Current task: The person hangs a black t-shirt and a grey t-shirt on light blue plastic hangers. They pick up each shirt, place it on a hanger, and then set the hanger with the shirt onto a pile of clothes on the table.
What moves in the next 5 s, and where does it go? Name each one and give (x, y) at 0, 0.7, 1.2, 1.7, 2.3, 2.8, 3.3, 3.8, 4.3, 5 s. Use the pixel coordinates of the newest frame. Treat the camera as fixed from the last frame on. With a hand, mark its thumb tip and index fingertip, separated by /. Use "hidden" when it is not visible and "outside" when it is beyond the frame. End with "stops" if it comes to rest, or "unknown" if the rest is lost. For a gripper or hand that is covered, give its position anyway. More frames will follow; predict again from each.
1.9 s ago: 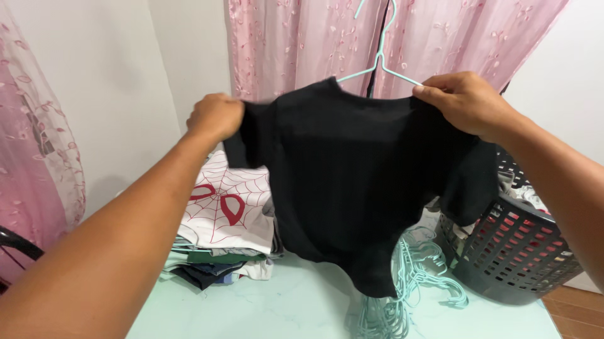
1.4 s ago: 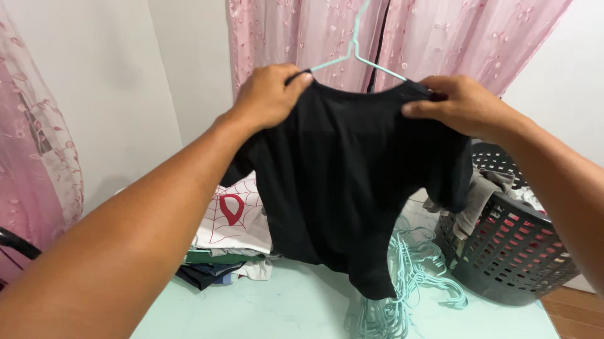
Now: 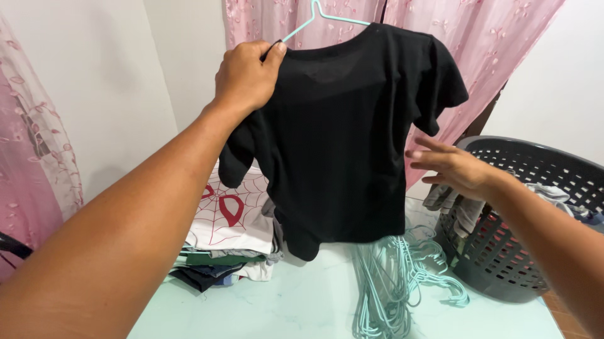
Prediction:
black t-shirt: (338, 141) (341, 145) (326, 156) (343, 166) (361, 166) (359, 153) (358, 139) (375, 166) (342, 176) (305, 166)
light blue plastic hanger: (316, 9) (302, 6) (344, 29) (367, 51) (395, 44) (396, 19) (403, 10) (372, 46) (330, 70) (310, 72)
left hand: (284, 45)/(272, 72) (270, 39)/(258, 60) (302, 52)/(291, 62) (322, 80)/(312, 78) (268, 122)/(266, 119) (297, 154)/(290, 156) (276, 129)/(273, 140) (281, 151)/(249, 130) (287, 135)/(284, 118) (259, 140)/(255, 90)
right hand: (419, 155)/(419, 140) (413, 142)/(416, 147) (418, 102)/(435, 88) (403, 89)/(410, 87) (432, 79)/(438, 74) (434, 60)/(439, 61) (440, 52)/(445, 50) (421, 75)/(427, 69) (376, 94)/(383, 90) (349, 120)/(360, 112)

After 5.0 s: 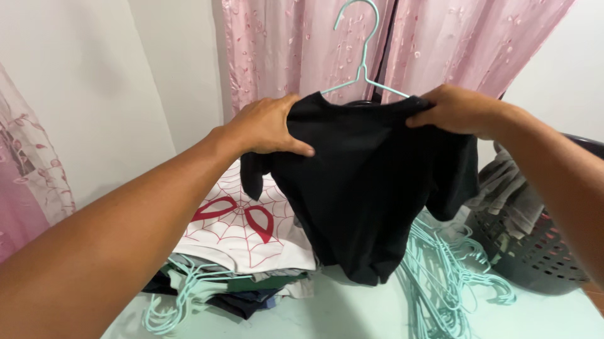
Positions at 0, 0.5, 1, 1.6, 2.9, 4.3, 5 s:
black t-shirt: (359, 179) (325, 133) (290, 107) (285, 152) (261, 170) (246, 206) (253, 203)
light blue plastic hanger: (362, 73) (322, 27) (335, 19) (287, 62) (257, 163) (226, 265) (236, 258)
left hand: (309, 154)/(298, 97) (271, 95)/(253, 42) (241, 73)/(233, 15) (233, 89)/(230, 86) (207, 167)/(212, 152) (186, 229)/(180, 211) (183, 205)/(183, 199)
right hand: (408, 126)/(412, 115) (381, 76)/(389, 62) (357, 44)/(364, 43) (340, 101)/(343, 96) (301, 181)/(303, 174) (296, 255)/(292, 236) (306, 247)/(305, 240)

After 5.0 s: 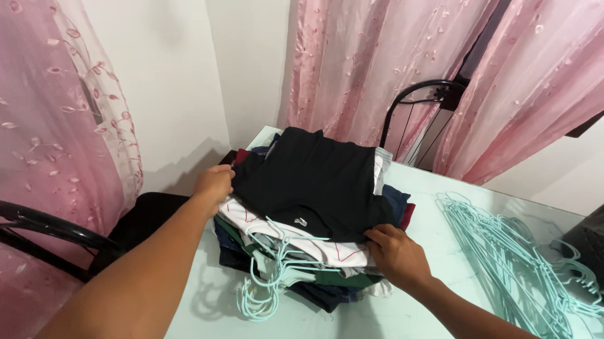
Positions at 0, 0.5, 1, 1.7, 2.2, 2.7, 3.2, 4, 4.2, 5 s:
black t-shirt: (311, 184) (306, 183) (307, 190) (302, 193) (300, 199) (299, 200) (301, 199) (305, 206) (303, 208) (301, 199)
light blue plastic hanger: (286, 240) (297, 236) (291, 243) (279, 250) (263, 255) (263, 256) (266, 258) (272, 270) (265, 274) (261, 270)
left hand: (233, 175)/(232, 168) (218, 187)/(219, 180) (212, 195)/(196, 183) (314, 247)/(310, 244) (292, 261)/(292, 262) (312, 271)/(308, 253) (324, 267)/(329, 258) (298, 260)/(298, 247) (264, 256)/(263, 247) (234, 297)/(245, 284)
right hand: (371, 243)/(369, 234) (386, 242)/(384, 232) (396, 237)/(403, 236) (405, 239)/(402, 237) (416, 268)/(414, 259) (407, 265)/(401, 263) (422, 257)/(412, 247) (385, 264)/(385, 240) (344, 286)/(337, 250) (334, 302)/(321, 263)

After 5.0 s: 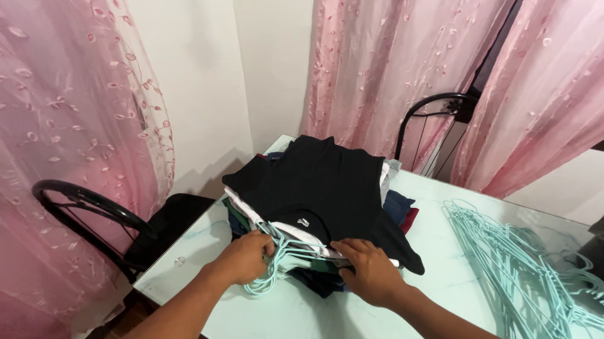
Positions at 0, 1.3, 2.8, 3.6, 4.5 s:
light blue plastic hanger: (283, 244) (283, 228) (277, 232) stops
grey t-shirt with blue print: outside outside outside outside (510, 296)
left hand: (260, 263)/(270, 254) (340, 236)/(332, 226) outside (542, 232)/(539, 214) (483, 249)/(464, 256)
right hand: (345, 272)/(334, 240) (376, 262)/(387, 246) outside outside (513, 261)/(501, 239)

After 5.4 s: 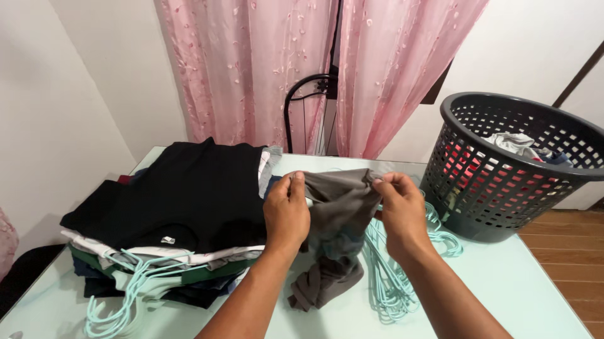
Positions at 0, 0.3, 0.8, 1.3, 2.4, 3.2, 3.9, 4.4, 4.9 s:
grey t-shirt with blue print: (335, 226) (325, 228) (332, 242) (333, 233) (319, 248) (329, 259) (330, 261) (336, 261) (330, 259)
light blue plastic hanger: hidden hidden hidden hidden hidden (398, 224) (383, 212) (357, 189) (354, 177)
left hand: (297, 173)/(299, 175) (288, 168)/(291, 180) (341, 217)/(328, 206) (295, 195)/(300, 198) (281, 200)/(282, 196) (324, 200)/(325, 207) (331, 210)/(332, 219) (359, 203)/(358, 207) (352, 189)/(356, 199)
right hand: (377, 183)/(380, 182) (376, 191)/(374, 187) (369, 172)/(366, 164) (410, 167)/(397, 166) (360, 232)/(361, 232) (400, 243)/(406, 237) (398, 219)/(389, 224) (382, 218)/(378, 229) (376, 201)/(364, 205)

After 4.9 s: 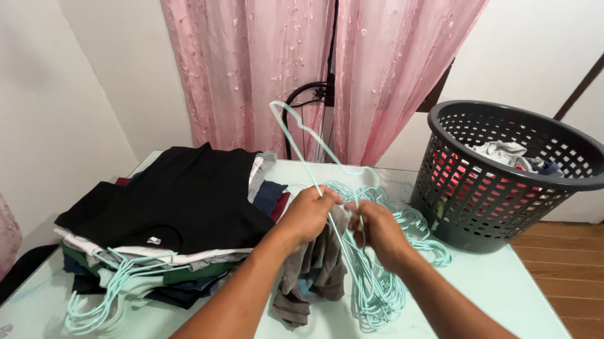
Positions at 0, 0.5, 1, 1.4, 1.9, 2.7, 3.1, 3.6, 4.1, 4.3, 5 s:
grey t-shirt with blue print: (311, 264) (301, 260) (290, 241) (289, 234) (288, 234) (289, 235) (289, 236) (283, 239) (279, 230) (278, 231) (282, 218)
light blue plastic hanger: (340, 184) (371, 164) (382, 186) (385, 191) (391, 193) (385, 179) (378, 177) (375, 179) (370, 176) (370, 175) (341, 168)
left hand: (335, 195)/(339, 205) (322, 210)/(323, 203) (274, 158)/(273, 160) (270, 146)/(273, 149) (271, 141)/(274, 146) (278, 146)/(282, 152) (289, 151)/(290, 153) (294, 172)/(294, 159) (273, 145)/(269, 133) (270, 139)/(274, 126) (331, 151)/(332, 145)
right hand: (360, 208)/(348, 211) (387, 151)/(375, 153) (400, 173)/(387, 185) (407, 177)/(396, 192) (416, 181)/(405, 195) (405, 163)/(395, 178) (392, 159)/(386, 176) (385, 161)/(378, 178) (382, 160)/(373, 178) (383, 156)/(373, 174) (344, 155)/(340, 174)

